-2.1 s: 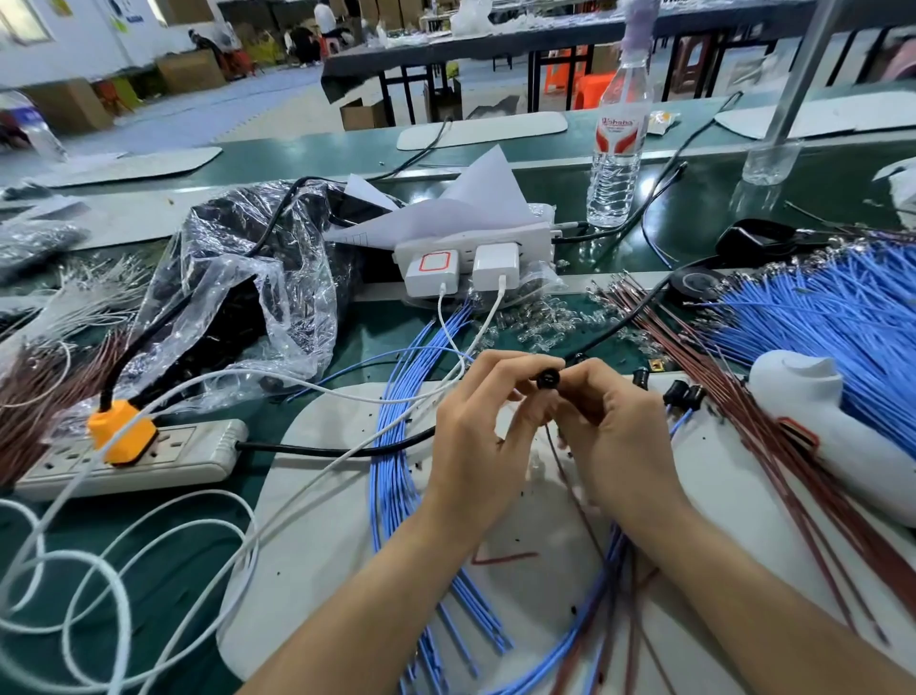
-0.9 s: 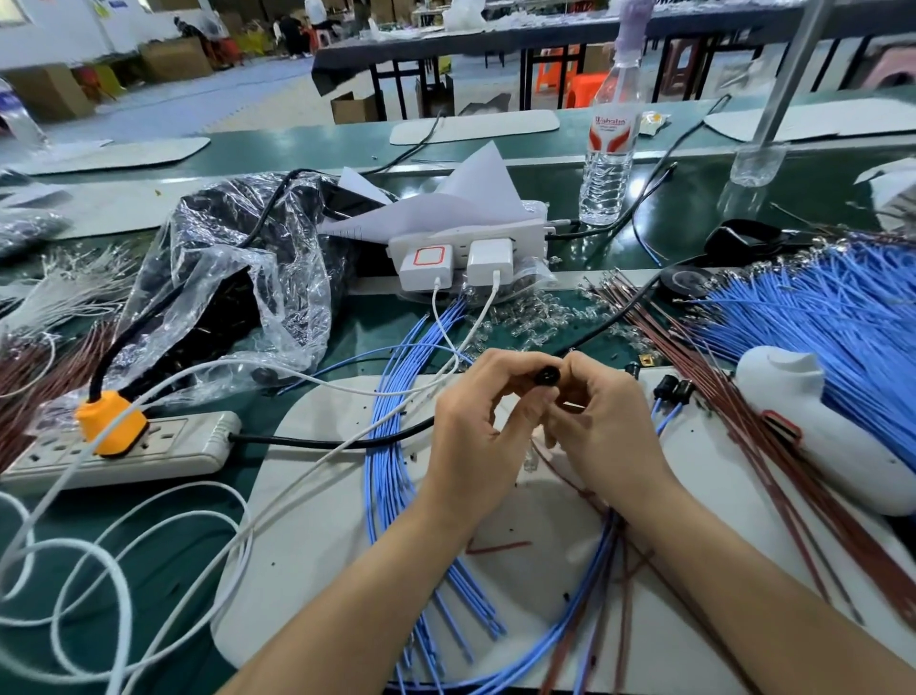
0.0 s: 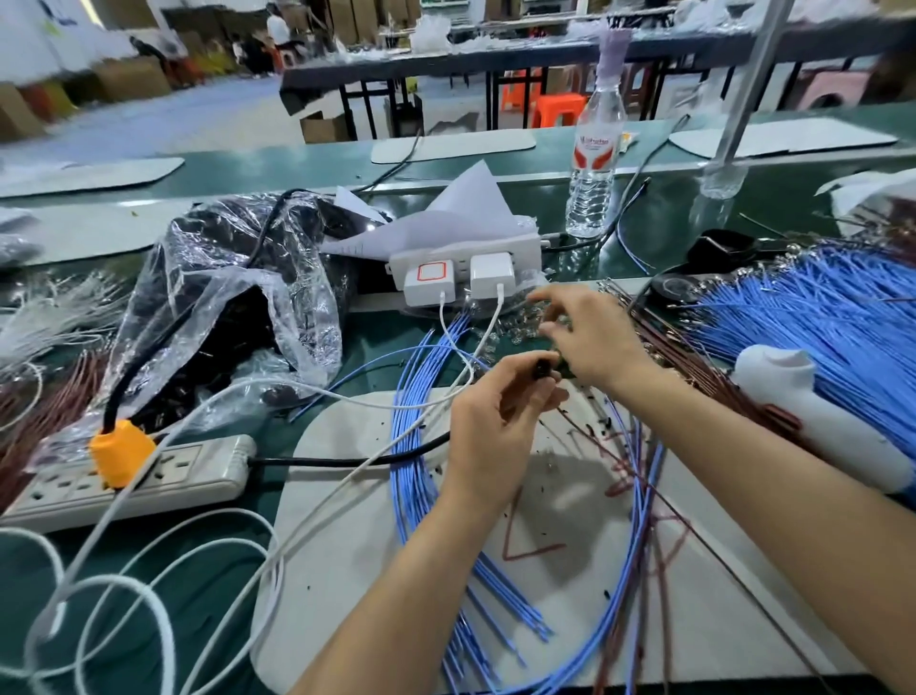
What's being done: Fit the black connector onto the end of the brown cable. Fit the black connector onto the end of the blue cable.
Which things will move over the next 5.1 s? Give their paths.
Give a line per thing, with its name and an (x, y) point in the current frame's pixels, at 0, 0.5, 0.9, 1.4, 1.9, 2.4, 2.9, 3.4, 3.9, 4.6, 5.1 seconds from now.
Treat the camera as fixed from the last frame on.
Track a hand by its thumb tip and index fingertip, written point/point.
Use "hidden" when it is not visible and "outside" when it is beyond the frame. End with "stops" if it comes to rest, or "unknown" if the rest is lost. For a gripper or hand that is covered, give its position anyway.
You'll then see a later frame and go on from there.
small black connector: (542, 368) (559, 386) (564, 378) (567, 391) (570, 393) (576, 385) (565, 382) (570, 391) (579, 394) (591, 394) (754, 281)
brown cable: (680, 519) (698, 520) (633, 462) hidden hidden hidden (701, 515) (706, 509) (681, 500) (703, 510) (552, 505)
blue cable: (422, 347) (434, 346) (442, 351) (439, 359) (445, 354) (438, 356) (439, 348) (440, 348) (434, 363) (458, 362) (578, 378)
tiny clear bulb: hidden (587, 378) hidden hidden hidden hidden (604, 364) (584, 383) hidden hidden hidden
left hand: (547, 381)/(557, 356) (564, 401)/(566, 362) (565, 391)/(568, 361) (552, 395)/(553, 382) (554, 397)/(557, 393) (555, 398)/(558, 389) (568, 392)/(581, 360) (574, 399)/(575, 370) (583, 398)/(583, 393) (604, 401)/(579, 372) (561, 385)/(590, 343)
right hand: (545, 321)/(528, 303) (583, 368)/(590, 352) (560, 400)/(566, 366) (566, 397)/(566, 378) (570, 402)/(567, 386) (566, 396)/(575, 381) (611, 349)/(606, 334) (580, 377)/(590, 365) (601, 382)/(590, 382) (593, 388)/(569, 368) (726, 275)/(743, 255)

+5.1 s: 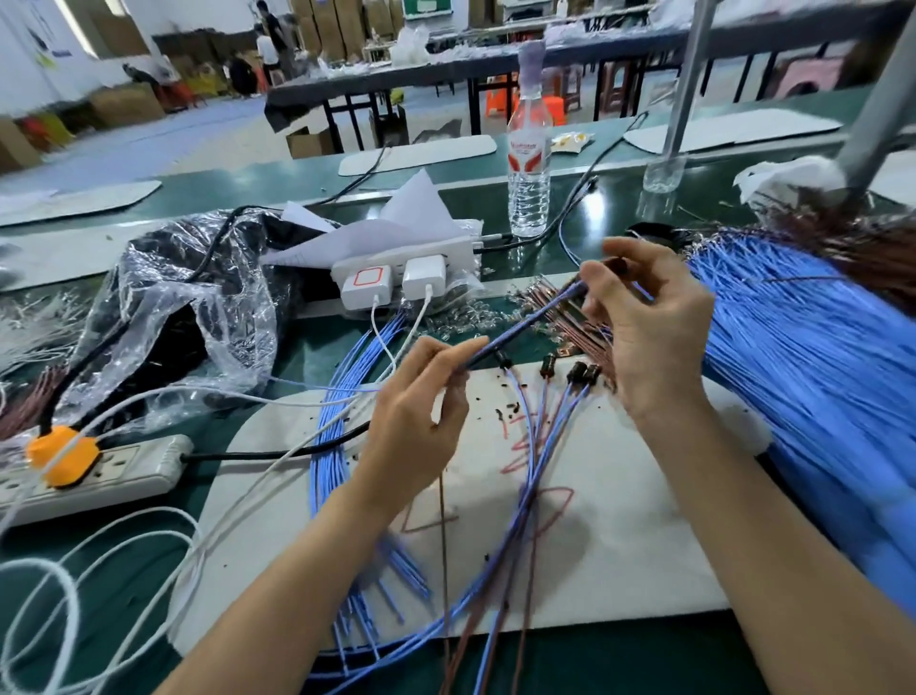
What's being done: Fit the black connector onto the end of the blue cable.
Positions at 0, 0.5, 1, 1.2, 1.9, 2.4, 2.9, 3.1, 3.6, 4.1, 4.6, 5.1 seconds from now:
small black connector: (613, 268) (586, 283) hidden hidden hidden hidden hidden hidden hidden hidden hidden hidden
brown cable: (441, 480) (525, 459) hidden hidden hidden hidden hidden hidden hidden hidden hidden hidden
blue cable: (465, 364) (494, 486) hidden hidden hidden hidden hidden hidden hidden hidden hidden hidden
small black connector: hidden hidden hidden hidden hidden hidden hidden hidden hidden (472, 392) (463, 389) (454, 359)
blue cable: hidden hidden hidden hidden hidden (331, 403) (250, 433) (239, 452) (505, 345) (607, 326) (613, 324) (621, 319)
left hand: (451, 372)/(476, 332) (477, 523)/(548, 460) (184, 401)/(192, 408) (224, 382)/(211, 371) (219, 380)/(227, 417) (331, 373)/(322, 382) (235, 404)/(239, 431) (262, 474)/(240, 487) (528, 358)/(506, 379) (508, 367)/(503, 349) (496, 364)/(502, 361) (470, 365)/(466, 336)
right hand: (588, 264)/(602, 245) (574, 294)/(583, 265) (495, 384)/(503, 340) (496, 379)/(504, 337) stops

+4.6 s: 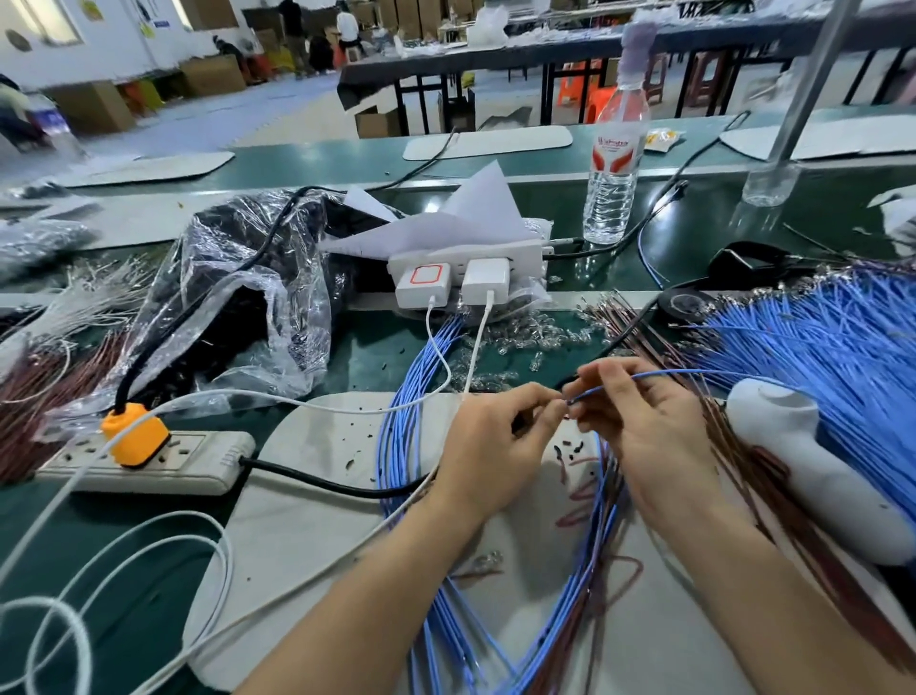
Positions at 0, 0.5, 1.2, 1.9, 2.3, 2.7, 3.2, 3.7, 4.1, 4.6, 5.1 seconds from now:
small black connector: (521, 420) (514, 384) (533, 389) (546, 391) (549, 391) (540, 375) (541, 378) (542, 385) (557, 393) (598, 396) (656, 362)
blue cable: (716, 373) (728, 368) (727, 363) (735, 367) (737, 368) (744, 358) (754, 407) (741, 470) (751, 495) (762, 435) (666, 363)
left hand: (563, 398)/(569, 394) (531, 393)/(531, 361) (554, 399)/(545, 377) (556, 405)/(559, 380) (560, 403)/(564, 377) (547, 390)/(547, 366) (549, 387)/(543, 368) (554, 392)/(540, 376) (564, 399)/(550, 379) (560, 386)/(562, 339) (458, 324)/(458, 326)
right hand: (602, 361)/(586, 374) (618, 367)/(625, 352) (618, 358)/(620, 353) (612, 357)/(604, 353) (609, 356)/(601, 355) (639, 340)/(647, 341) (622, 355)/(623, 356) (595, 369)/(590, 367) (608, 356)/(561, 365) (594, 361)/(590, 361) (651, 335)/(670, 337)

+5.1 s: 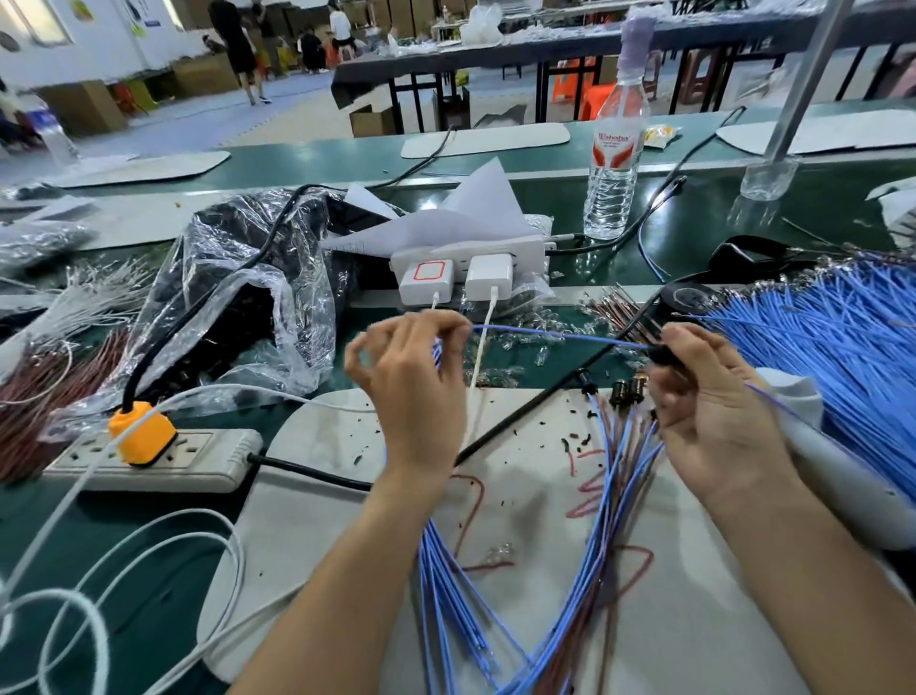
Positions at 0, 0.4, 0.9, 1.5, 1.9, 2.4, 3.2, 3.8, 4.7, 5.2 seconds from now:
small black connector: (663, 354) (674, 352) (586, 375) (580, 383) (577, 384) (590, 386) (577, 370) (569, 360) (582, 396) (583, 396)
blue cable: (673, 354) (570, 356) (450, 369) (450, 364) (452, 364) (463, 357) (457, 350) (454, 357) (464, 361) (461, 360)
blue cable: hidden hidden hidden hidden hidden hidden hidden (716, 388) (787, 191) (736, 229)
left hand: (465, 319)/(465, 321) (361, 335)/(342, 289) (559, 377)/(571, 358) (572, 381)/(574, 380) (565, 385)/(576, 377) (567, 387)/(580, 387) (584, 383)/(583, 365) (571, 369)/(580, 348) (571, 407)/(592, 391) (575, 404)/(595, 383)
right hand: (657, 327)/(676, 328) (682, 317)/(724, 307) (566, 375)/(583, 361) (565, 378)/(582, 374) (568, 381)/(579, 375) (578, 377)/(589, 373) (880, 358)/(873, 355) (595, 352)/(590, 346) (732, 295)/(710, 329) (650, 323)/(647, 346)

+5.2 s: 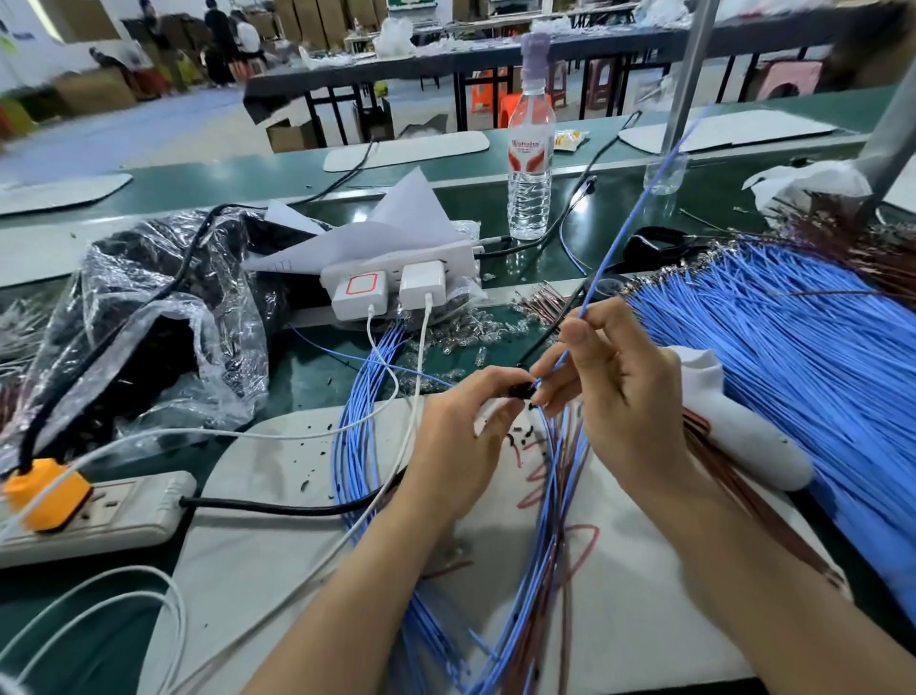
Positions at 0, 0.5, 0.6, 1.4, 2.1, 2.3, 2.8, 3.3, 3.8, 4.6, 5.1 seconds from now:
small black connector: (521, 390) (511, 375) (499, 359) (449, 349) (454, 348) (499, 368) (521, 376) (519, 374) (527, 378) (526, 378) (526, 387)
blue cable: (401, 370) (400, 379) (396, 377) (369, 361) (367, 357) (393, 380) (393, 374) stops
blue cable: (630, 222) (494, 278) (472, 294) (472, 387) (503, 446) (516, 481) (504, 522) (516, 519) (512, 528) (510, 536) (508, 546)
left hand: (515, 398)/(531, 376) (514, 379)/(520, 361) (504, 369)/(503, 351) (451, 356)/(456, 332) (452, 354)/(460, 329) (513, 376)/(510, 342) (525, 384)/(523, 356) (520, 387)/(519, 358) (528, 387)/(532, 356) (525, 386)/(527, 358) (530, 392)/(530, 371)
right hand: (568, 314)/(568, 335) (507, 358)/(502, 338) (496, 372)/(497, 343) (471, 474)/(470, 476) (486, 430)/(489, 428) (495, 407)/(504, 407) (524, 386)/(514, 381) (519, 383)/(511, 382) (533, 392)/(514, 382) (524, 384)/(504, 365) (516, 386)/(508, 377)

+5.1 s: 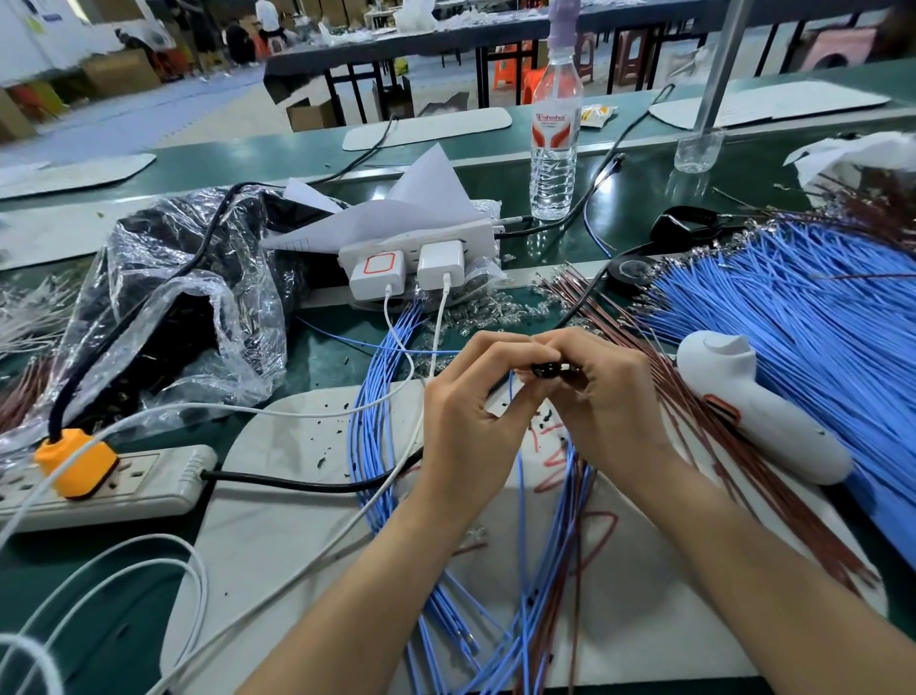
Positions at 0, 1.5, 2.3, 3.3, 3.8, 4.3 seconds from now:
small black connector: (545, 370) (483, 337) (528, 360) (530, 373) (533, 376) (541, 382)
blue cable: (415, 351) (376, 346) (406, 351) (396, 364) (396, 368) (405, 377)
blue cable: (522, 530) (529, 485) (535, 506) (517, 514) (514, 526) (516, 541)
tiny clear bulb: hidden hidden (546, 347) (543, 365) (547, 373) (547, 373)
left hand: (550, 375)/(550, 353) (479, 344)/(485, 314) (528, 374)/(528, 342) (539, 378)/(531, 364) (543, 382)/(536, 367) (543, 393)/(541, 375)
right hand: (535, 369)/(526, 359) (490, 334)/(482, 324) (559, 337)/(558, 332) (549, 354)/(549, 358) (550, 363)/(550, 363) (554, 372)/(564, 376)

